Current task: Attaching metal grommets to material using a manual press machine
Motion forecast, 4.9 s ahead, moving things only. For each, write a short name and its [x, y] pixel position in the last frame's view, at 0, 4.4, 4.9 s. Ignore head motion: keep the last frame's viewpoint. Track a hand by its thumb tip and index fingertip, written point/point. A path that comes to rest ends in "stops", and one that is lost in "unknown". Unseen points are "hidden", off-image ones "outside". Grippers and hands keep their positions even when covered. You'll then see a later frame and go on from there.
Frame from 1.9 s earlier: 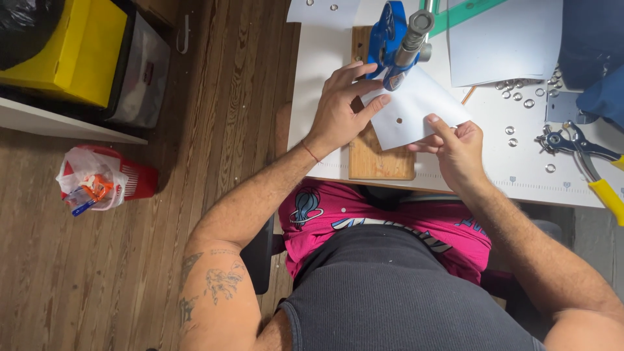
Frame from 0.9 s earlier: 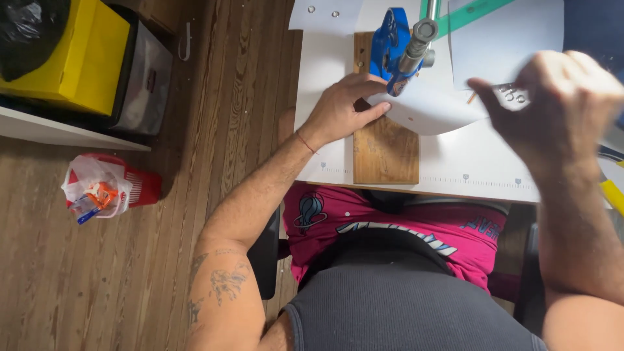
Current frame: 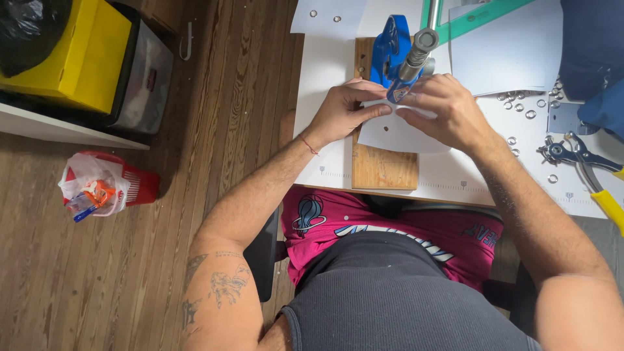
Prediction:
white sheet with punched holes: [402, 129] [419, 122] [412, 120]
metal press lever with blue grip: [434, 14] hidden [468, 95]

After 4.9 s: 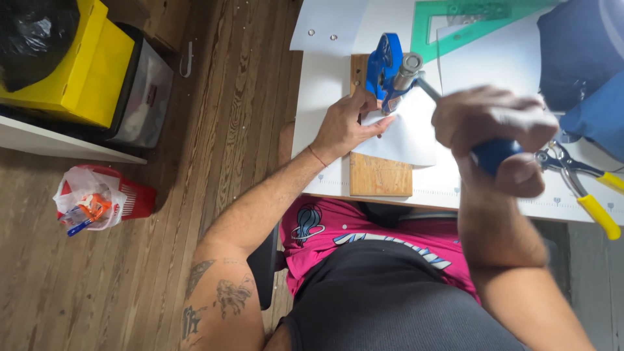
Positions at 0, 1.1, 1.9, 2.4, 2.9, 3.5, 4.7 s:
white sheet with punched holes: [402, 132] [415, 112] [401, 131] [396, 154] [428, 233] [509, 259] [501, 236]
metal press lever with blue grip: [449, 107] [467, 120] [439, 27] [431, 2] [435, 45] stops
left hand: [391, 123]/[372, 106] outside/[406, 56] [377, 123]/[360, 113] [374, 151]/[375, 142] [440, 189]/[439, 193] [467, 209]/[457, 175] [509, 159]/[498, 161]
right hand: [527, 163]/[458, 156] [496, 206]/[457, 217] unknown

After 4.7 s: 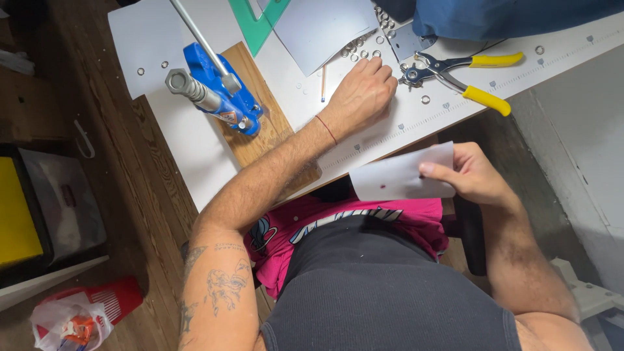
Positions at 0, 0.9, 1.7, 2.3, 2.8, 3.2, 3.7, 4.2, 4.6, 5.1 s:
white sheet with punched holes: [402, 175] [309, 162] [260, 181] [274, 193] [262, 193] [275, 208] [116, 176] [131, 156] [144, 152] [174, 158]
silver metal grommet: hidden [305, 151] [277, 176] [284, 184] [286, 183] [283, 185] [229, 160] [178, 137] hidden hidden
left hand: [385, 91]/[377, 97] [294, 172]/[293, 150] [281, 200]/[287, 184] [284, 183]/[267, 167] [279, 190]/[268, 167] [287, 206]/[281, 193] [148, 165]/[153, 166] [176, 145]/[179, 151] [225, 149]/[224, 149] [217, 159]/[219, 154]
right hand: [423, 168]/[421, 174] [330, 132]/[327, 121] [307, 143]/[297, 147] [308, 156]/[293, 163] [288, 193]/[281, 167] [293, 187]/[286, 184] [292, 143]/[283, 136] [278, 126]/[279, 124] [243, 98]/[250, 112] [245, 135]/[254, 137]

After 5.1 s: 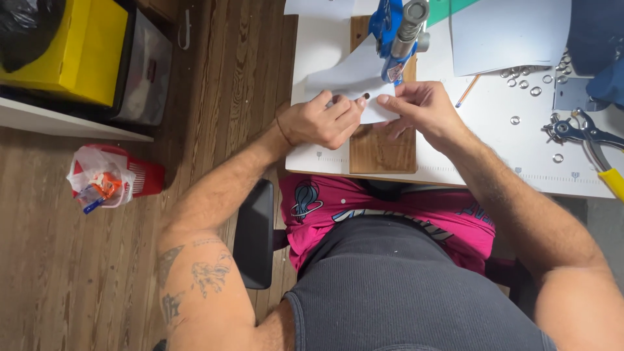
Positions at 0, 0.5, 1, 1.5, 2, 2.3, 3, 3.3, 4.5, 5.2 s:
white sheet with punched holes: [355, 82] [366, 75] [367, 64] [365, 64] [371, 58] [371, 58] [358, 51] [356, 56] [359, 66] [359, 65]
thin grommet washer: hidden hidden hidden hidden [467, 135] [456, 173] [394, 84] [395, 79] hidden hidden
left hand: [359, 106]/[359, 103] [378, 91]/[381, 83] [385, 117]/[385, 87] [387, 94]/[381, 76] [384, 93]/[376, 83] [384, 93]/[377, 82] [383, 93]/[376, 81] [382, 93]/[376, 83] [380, 112]/[385, 85] [384, 112]/[389, 85]
right hand: [380, 99]/[381, 106] [401, 82]/[399, 79] [399, 83]/[404, 77] [402, 84]/[410, 67] [465, 157]/[470, 133] [462, 188]/[455, 171] [394, 86]/[395, 77] [393, 80]/[396, 73] [396, 93]/[394, 76] [406, 81]/[395, 74]

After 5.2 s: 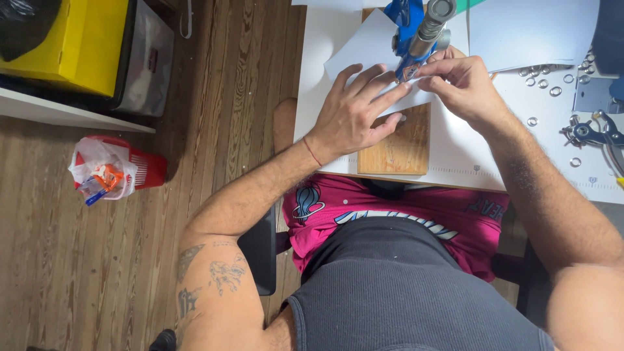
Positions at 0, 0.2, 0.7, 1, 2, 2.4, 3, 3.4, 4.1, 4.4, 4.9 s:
white sheet with punched holes: [376, 62] [379, 66] [380, 69] [378, 67] [392, 99] [392, 99] [385, 94] [388, 111] [406, 133] [419, 133] [419, 130]
metal press lever with blue grip: hidden hidden hidden [505, 30] [500, 82] [505, 121] [490, 10] outside stops
silver metal grommet: hidden hidden hidden hidden hidden hidden hidden [401, 87] [413, 116] [424, 118] [425, 114]
silver metal grommet: [543, 84] [543, 84] [543, 84] [543, 84] [543, 84] [543, 84] [543, 84] [543, 84] [543, 84] [536, 88] [525, 95]
left hand: [400, 112]/[407, 84] [397, 113]/[408, 86] [392, 113]/[413, 85] [395, 116]/[405, 92] outside/[421, 12] outside/[426, 13] [392, 156]/[379, 87] [386, 148]/[397, 137] [425, 179]/[425, 163] [427, 187]/[427, 166] [416, 177]/[418, 159]

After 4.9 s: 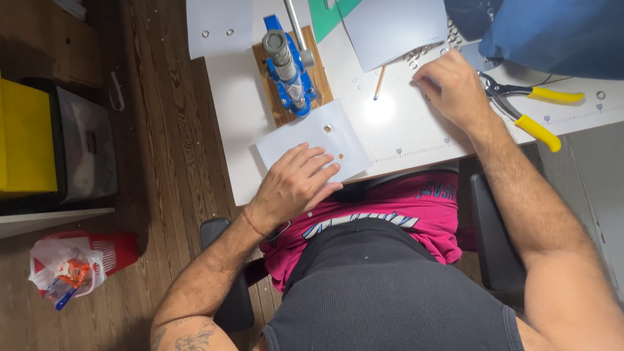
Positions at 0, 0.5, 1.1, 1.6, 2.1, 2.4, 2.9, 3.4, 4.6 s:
white sheet with punched holes: [314, 148] [309, 149] [298, 149] [306, 148] [296, 153] [310, 187] [283, 135] stops
silver metal grommet: [328, 128] [326, 129] [326, 135] [324, 129] [314, 132] [297, 126] [268, 116] hidden hidden
silver metal grommet: [413, 82] [394, 93] [360, 142] [339, 154] [328, 157] [329, 180] [294, 106] hidden hidden
left hand: [341, 184]/[336, 168] [331, 188]/[324, 164] [323, 171]/[327, 158] [337, 178]/[343, 166] [346, 188]/[338, 165] [320, 166]/[292, 126] [271, 98]/[252, 86] [300, 109]/[289, 95] [302, 110]/[285, 101]
right hand: [415, 81]/[419, 80] [401, 99]/[396, 92] [367, 145]/[366, 136] [351, 156]/[349, 144] [338, 156]/[336, 144] [333, 176]/[324, 163] [300, 100]/[294, 75] [299, 92]/[297, 67] [382, 140]/[390, 112]

